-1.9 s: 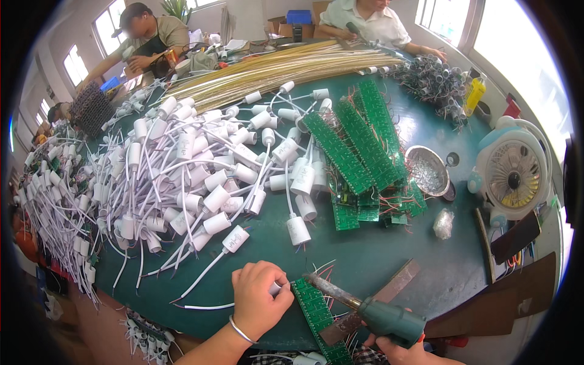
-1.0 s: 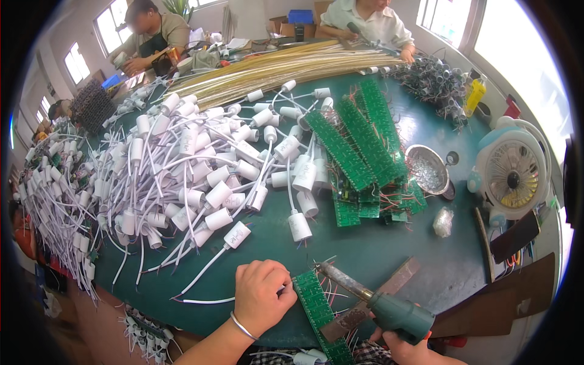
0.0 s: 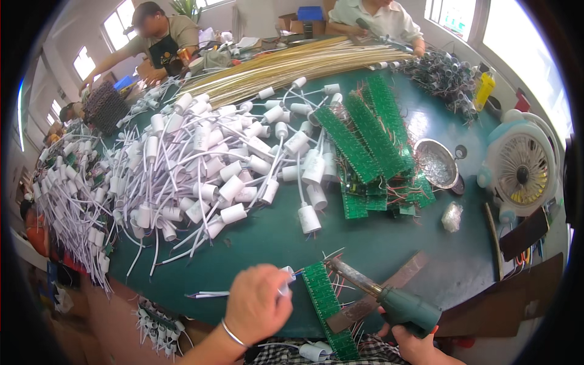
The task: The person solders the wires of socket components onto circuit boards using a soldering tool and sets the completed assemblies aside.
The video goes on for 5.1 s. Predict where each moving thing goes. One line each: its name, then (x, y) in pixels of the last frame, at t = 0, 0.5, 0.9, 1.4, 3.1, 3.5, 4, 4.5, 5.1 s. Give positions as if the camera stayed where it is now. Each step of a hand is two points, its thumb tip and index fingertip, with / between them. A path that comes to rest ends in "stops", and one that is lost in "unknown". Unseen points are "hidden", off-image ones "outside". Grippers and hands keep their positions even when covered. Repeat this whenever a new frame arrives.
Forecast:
green soldering gun: (401, 305) (393, 314) (394, 312) (394, 315) (388, 320) (382, 323) (385, 325) (383, 323) (399, 313)
white socket with cable: (287, 275) (287, 275) (277, 275) (282, 263) stops
white socket with cable: (281, 290) (279, 292) (275, 303) (283, 285) stops
left hand: (285, 293)/(285, 276) (295, 292)/(298, 283) (286, 310)/(287, 306) (295, 292)/(299, 285) (294, 290)/(298, 287) (296, 292)/(302, 287) (296, 293)/(301, 289) (295, 291)/(299, 288) (286, 279)/(282, 257)
right hand: (389, 323)/(388, 314) (382, 332)/(384, 322) (384, 331)/(387, 320) (384, 335)/(386, 323) (377, 338)/(384, 319) (371, 343)/(377, 322) (370, 344)/(384, 317) (371, 341)/(382, 318) (390, 332)/(391, 323)

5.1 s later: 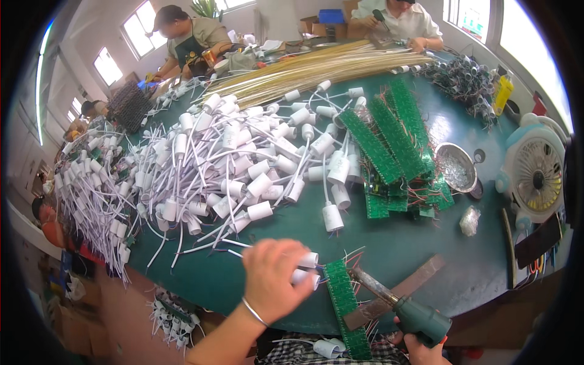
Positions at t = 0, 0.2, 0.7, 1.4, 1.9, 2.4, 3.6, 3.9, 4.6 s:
green soldering gun: (413, 314) (413, 314) (410, 314) (401, 329) (405, 325) (406, 326) (395, 332) (398, 331) (401, 330)
white socket with cable: (259, 211) (261, 210) (311, 308) (305, 290) (302, 302) (315, 295) stops
left hand: (308, 273)/(306, 251) (274, 221)/(264, 200) (317, 313)/(320, 301) (317, 298)/(320, 292) (312, 306)/(316, 302) (319, 298)/(319, 291) stops
right hand: (403, 332)/(405, 323) (400, 335)/(402, 326) (398, 332)/(399, 323) (390, 345)/(400, 326) (390, 344)/(402, 323) (391, 342)/(403, 323) (384, 349)/(396, 323) stops

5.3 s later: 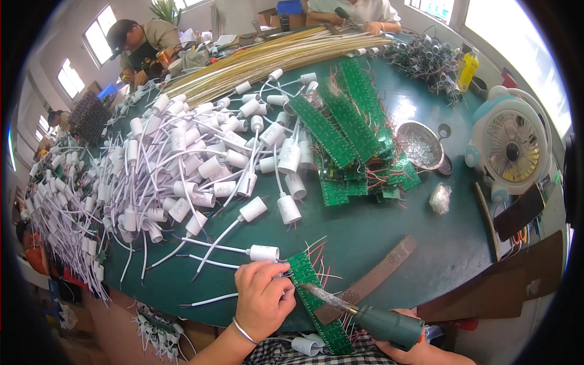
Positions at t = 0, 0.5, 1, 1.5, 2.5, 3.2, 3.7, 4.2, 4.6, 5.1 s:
green soldering gun: (380, 322) (374, 325) (410, 303) (471, 311) (447, 290) (407, 327) (397, 332) (393, 332) (391, 333) (386, 330)
white socket with cable: (277, 292) (278, 293) (279, 296) (275, 307) (303, 272) stops
white socket with cable: (253, 209) (253, 209) (253, 209) (253, 209) (255, 208) (283, 303) stops
left hand: (287, 292)/(287, 287) (285, 291)/(287, 287) (286, 290)/(287, 288) (289, 282)/(287, 278) (264, 216)/(254, 199) (292, 302)/(291, 293) (295, 302)/(292, 294) stops
right hand: (369, 342)/(379, 313) (368, 345)/(376, 315) (397, 320)/(397, 302) (454, 329)/(461, 306) (440, 308)/(438, 288) (388, 342)/(394, 318) (382, 346)/(391, 320) (381, 346)/(392, 320) (380, 349)/(390, 321) (377, 349)/(385, 320)

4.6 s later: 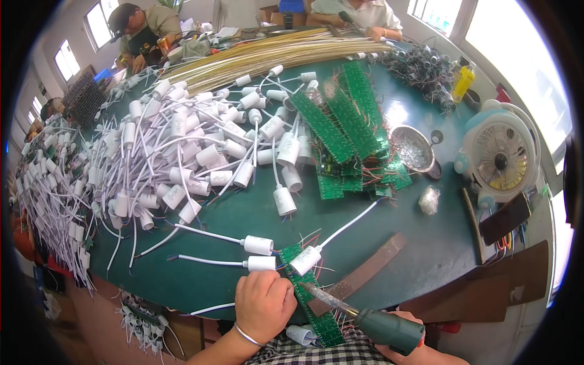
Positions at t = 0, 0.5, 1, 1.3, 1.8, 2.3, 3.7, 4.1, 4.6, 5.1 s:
green soldering gun: (381, 326) (376, 323) (375, 322) (373, 322) (387, 273) (381, 245) (400, 288) (391, 246) (389, 245) (403, 245)
flat rusty metal bar: (360, 276) (360, 276) (360, 276) (360, 276) (358, 277) (339, 262) (345, 256) (341, 257) (339, 258) (339, 245)
white socket with cable: (306, 260) (306, 260) (306, 260) (306, 260) (306, 260) (306, 260) (306, 260) (306, 260) (283, 254) (285, 251)
right hand: (371, 342)/(380, 314) (367, 342)/(376, 314) (368, 341)/(377, 312) (366, 341)/(373, 314) (399, 300)/(370, 281) (386, 276)/(366, 241) (397, 308)/(380, 289) (403, 268)/(374, 253) (401, 264)/(374, 251) (406, 274)/(384, 246)

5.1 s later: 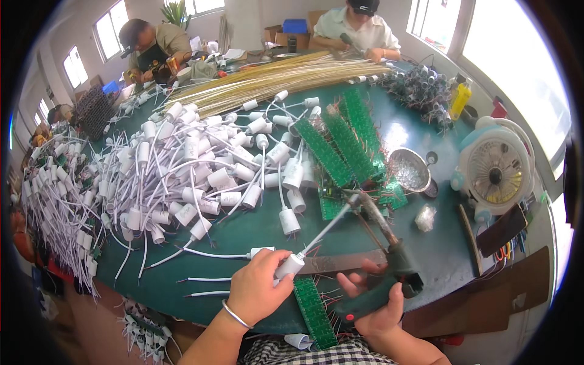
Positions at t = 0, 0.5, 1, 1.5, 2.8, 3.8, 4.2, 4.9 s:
green soldering gun: (399, 260) (424, 305) (396, 321) (377, 332) (366, 332) (373, 328) (367, 329) (392, 323)
left hand: (293, 277)/(288, 257) (290, 305)/(282, 298) (286, 313)/(284, 296) (285, 298)/(285, 296) unknown
right hand: (401, 287)/(381, 262) (427, 329)/(405, 304) (386, 341)/(375, 317) (364, 343)/(371, 324) (359, 348)/(366, 322) (361, 346)/(372, 320) (361, 345)/(371, 319) (375, 338)/(381, 319)

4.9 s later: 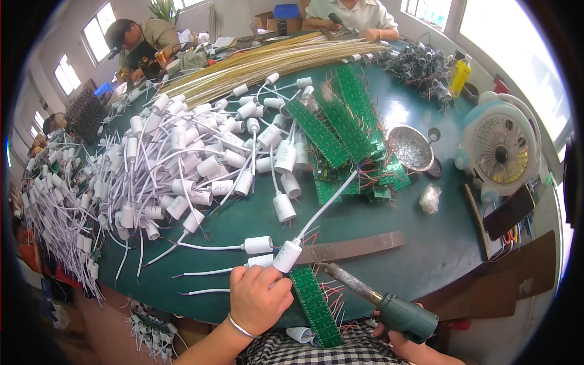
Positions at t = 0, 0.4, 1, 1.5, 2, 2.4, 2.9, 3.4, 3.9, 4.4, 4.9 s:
green soldering gun: (398, 312) (406, 306) (407, 297) (414, 300) (404, 312) (396, 320) (390, 322) (379, 325) (372, 330) (384, 328) (382, 327)
white socket with cable: (193, 221) (193, 221) (193, 221) (174, 226) (272, 302) (274, 296) (272, 304) (277, 305) (278, 306) (278, 306) (284, 301)
left hand: (286, 289)/(286, 287) (274, 297)/(271, 277) (206, 239)/(204, 228) (188, 236)/(174, 220) (288, 308)/(290, 303) (286, 300)/(290, 295) (285, 305)/(284, 302) (288, 299)/(288, 296) stops
right hand: (381, 328)/(386, 308) (388, 324)/(386, 314) (396, 318)/(388, 301) (400, 317)/(392, 302) (393, 329)/(385, 313) (387, 331)/(380, 322) (383, 337)/(377, 324) (372, 339)/(370, 328) (368, 342)/(367, 330) (376, 339)/(374, 328) (376, 337)/(372, 328)

